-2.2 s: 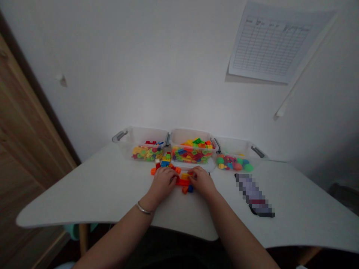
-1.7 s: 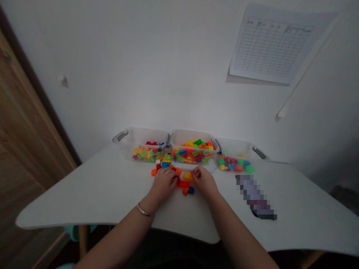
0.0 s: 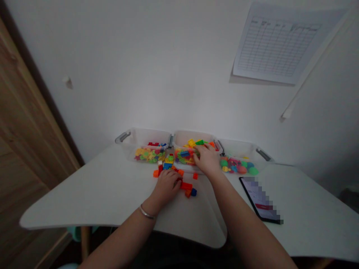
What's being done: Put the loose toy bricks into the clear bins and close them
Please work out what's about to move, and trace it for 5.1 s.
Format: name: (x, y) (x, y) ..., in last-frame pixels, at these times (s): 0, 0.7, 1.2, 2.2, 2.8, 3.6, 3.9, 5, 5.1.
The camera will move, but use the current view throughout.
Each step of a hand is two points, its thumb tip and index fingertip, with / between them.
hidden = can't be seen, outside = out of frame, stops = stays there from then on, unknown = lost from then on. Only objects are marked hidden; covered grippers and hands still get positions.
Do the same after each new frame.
small red-orange brick: (195, 176) (195, 176) (197, 176) (207, 157) hidden hidden hidden hidden hidden
orange brick: (181, 173) (181, 173) (181, 173) (181, 173) (181, 173) (181, 173) (189, 178) (193, 177) (195, 172)
left hand: (179, 181)/(182, 180) (179, 180)/(182, 179) (179, 180)/(182, 178) (181, 181)/(183, 175) (181, 181)/(183, 175) (185, 184)/(187, 177) (187, 186)/(191, 178) (183, 187)/(187, 179) (183, 187)/(187, 180)
right hand: (196, 154)/(193, 147) (198, 172)/(193, 171) (198, 181)/(195, 174) (208, 160)/(208, 162) (200, 153)/(197, 148) (194, 179)/(189, 175) (192, 179)/(188, 174) (197, 179)/(193, 173) (198, 175)/(196, 169)

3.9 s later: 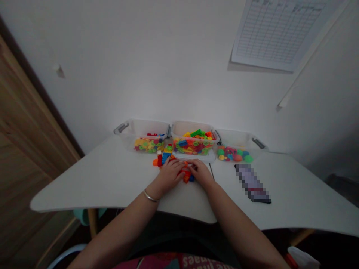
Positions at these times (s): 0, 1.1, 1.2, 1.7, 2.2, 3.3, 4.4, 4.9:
orange brick: (186, 164) (190, 164) (192, 159) (201, 136) hidden hidden hidden hidden
long orange brick: (186, 172) (186, 172) (186, 172) (186, 172) (186, 172) (183, 173) (201, 148) (191, 134)
left hand: (184, 173)/(188, 165) (181, 174)/(185, 167) (180, 173)/(184, 167) (180, 173)/(184, 168) (180, 173)/(183, 168) (177, 167)/(179, 163) (179, 173)/(183, 169) (180, 174)/(184, 171)
right hand: (189, 166)/(186, 162) (193, 166)/(191, 161) (195, 162)/(193, 157) (202, 139)/(203, 134) (200, 145)/(199, 137) (188, 172)/(185, 169) (203, 152)/(207, 148) (197, 140)/(197, 136)

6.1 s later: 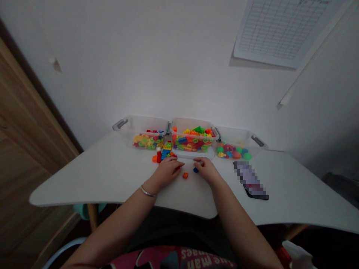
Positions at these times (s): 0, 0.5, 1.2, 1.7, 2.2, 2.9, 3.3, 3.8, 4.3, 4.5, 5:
small blue brick: (196, 170) (196, 168) (202, 139) (200, 133) (193, 133) (193, 133) (193, 133) hidden hidden hidden hidden
small orange brick: (186, 176) (186, 176) (186, 176) (186, 176) (186, 176) (189, 170) (191, 171) (200, 159) (211, 135) hidden hidden
right hand: (195, 163)/(194, 160) (197, 171)/(193, 166) (202, 143)/(204, 140) (196, 145)/(198, 131) (190, 163)/(190, 151) (191, 168)/(186, 165) (190, 171)/(185, 166) (198, 158)/(197, 156) (209, 137)/(208, 133) (204, 144)/(205, 132) (195, 153)/(198, 139)

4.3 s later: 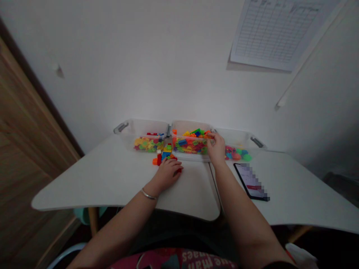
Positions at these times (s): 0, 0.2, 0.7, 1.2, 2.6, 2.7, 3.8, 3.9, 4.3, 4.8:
red brick: (180, 170) (180, 170) (180, 170) (179, 172) (201, 151) (214, 141) hidden hidden hidden hidden
small yellow brick: hidden hidden hidden (177, 166) (177, 166) (177, 166) (177, 166) (177, 166) (184, 172) (188, 170)
left hand: (180, 172)/(184, 169) (180, 172)/(184, 169) (179, 173)/(183, 167) (171, 164)/(175, 159) (175, 167)/(178, 164) (176, 167)/(179, 165) stops
right hand: (208, 139)/(207, 135) (203, 146)/(204, 135) (195, 155)/(198, 142) (179, 176)/(176, 171) (202, 154)/(201, 152) (213, 145)/(214, 145) (193, 158)/(192, 153) (188, 165)/(186, 163) (184, 173)/(183, 172) (190, 170)/(185, 165)

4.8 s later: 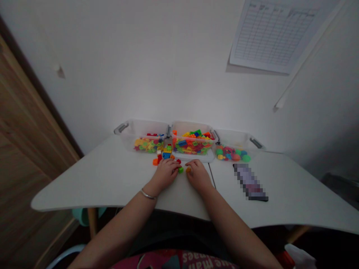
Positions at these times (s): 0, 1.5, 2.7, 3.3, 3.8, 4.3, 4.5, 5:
lime green brick: (181, 170) (181, 170) (187, 163) (211, 136) hidden hidden hidden hidden
small red brick: hidden hidden (179, 168) (179, 168) (179, 168) (179, 167) (180, 168) (187, 167)
left hand: (177, 169)/(181, 167) (177, 170)/(182, 168) (176, 169)/(181, 165) (176, 170)/(181, 167) (176, 169)/(182, 165) (171, 165)/(175, 160) (171, 165)/(173, 159) (172, 167)/(175, 161)
right hand: (190, 171)/(185, 166) (204, 148)/(204, 140) (188, 165)/(185, 161) (210, 138)/(208, 136) (201, 144)/(202, 133) (180, 170)/(176, 166) (181, 171)/(177, 167) (187, 169)/(183, 166)

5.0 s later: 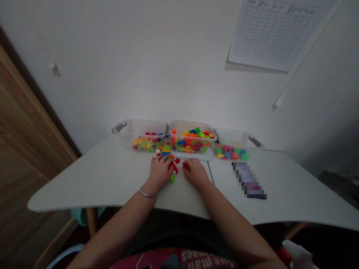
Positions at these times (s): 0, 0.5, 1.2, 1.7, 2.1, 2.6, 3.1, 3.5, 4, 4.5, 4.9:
small red brick: (186, 166) (210, 139) hidden hidden hidden hidden hidden hidden hidden hidden hidden
small red brick: (177, 161) (177, 161) (177, 161) (177, 161) (185, 164) (186, 164) (210, 138) hidden hidden hidden hidden
long red brick: (174, 167) (174, 167) (174, 167) (174, 167) (174, 167) (174, 167) (174, 167) (174, 167) (179, 170) (185, 166) (185, 170)
right hand: (186, 168)/(182, 165) (210, 142)/(211, 141) (201, 147)/(202, 138) (181, 167)/(174, 162) (187, 167)/(184, 164) (187, 167)/(185, 164) (207, 140)/(207, 139) (196, 144)/(198, 133) (184, 160)/(180, 156) (185, 167)/(185, 158) (189, 169)/(188, 168)

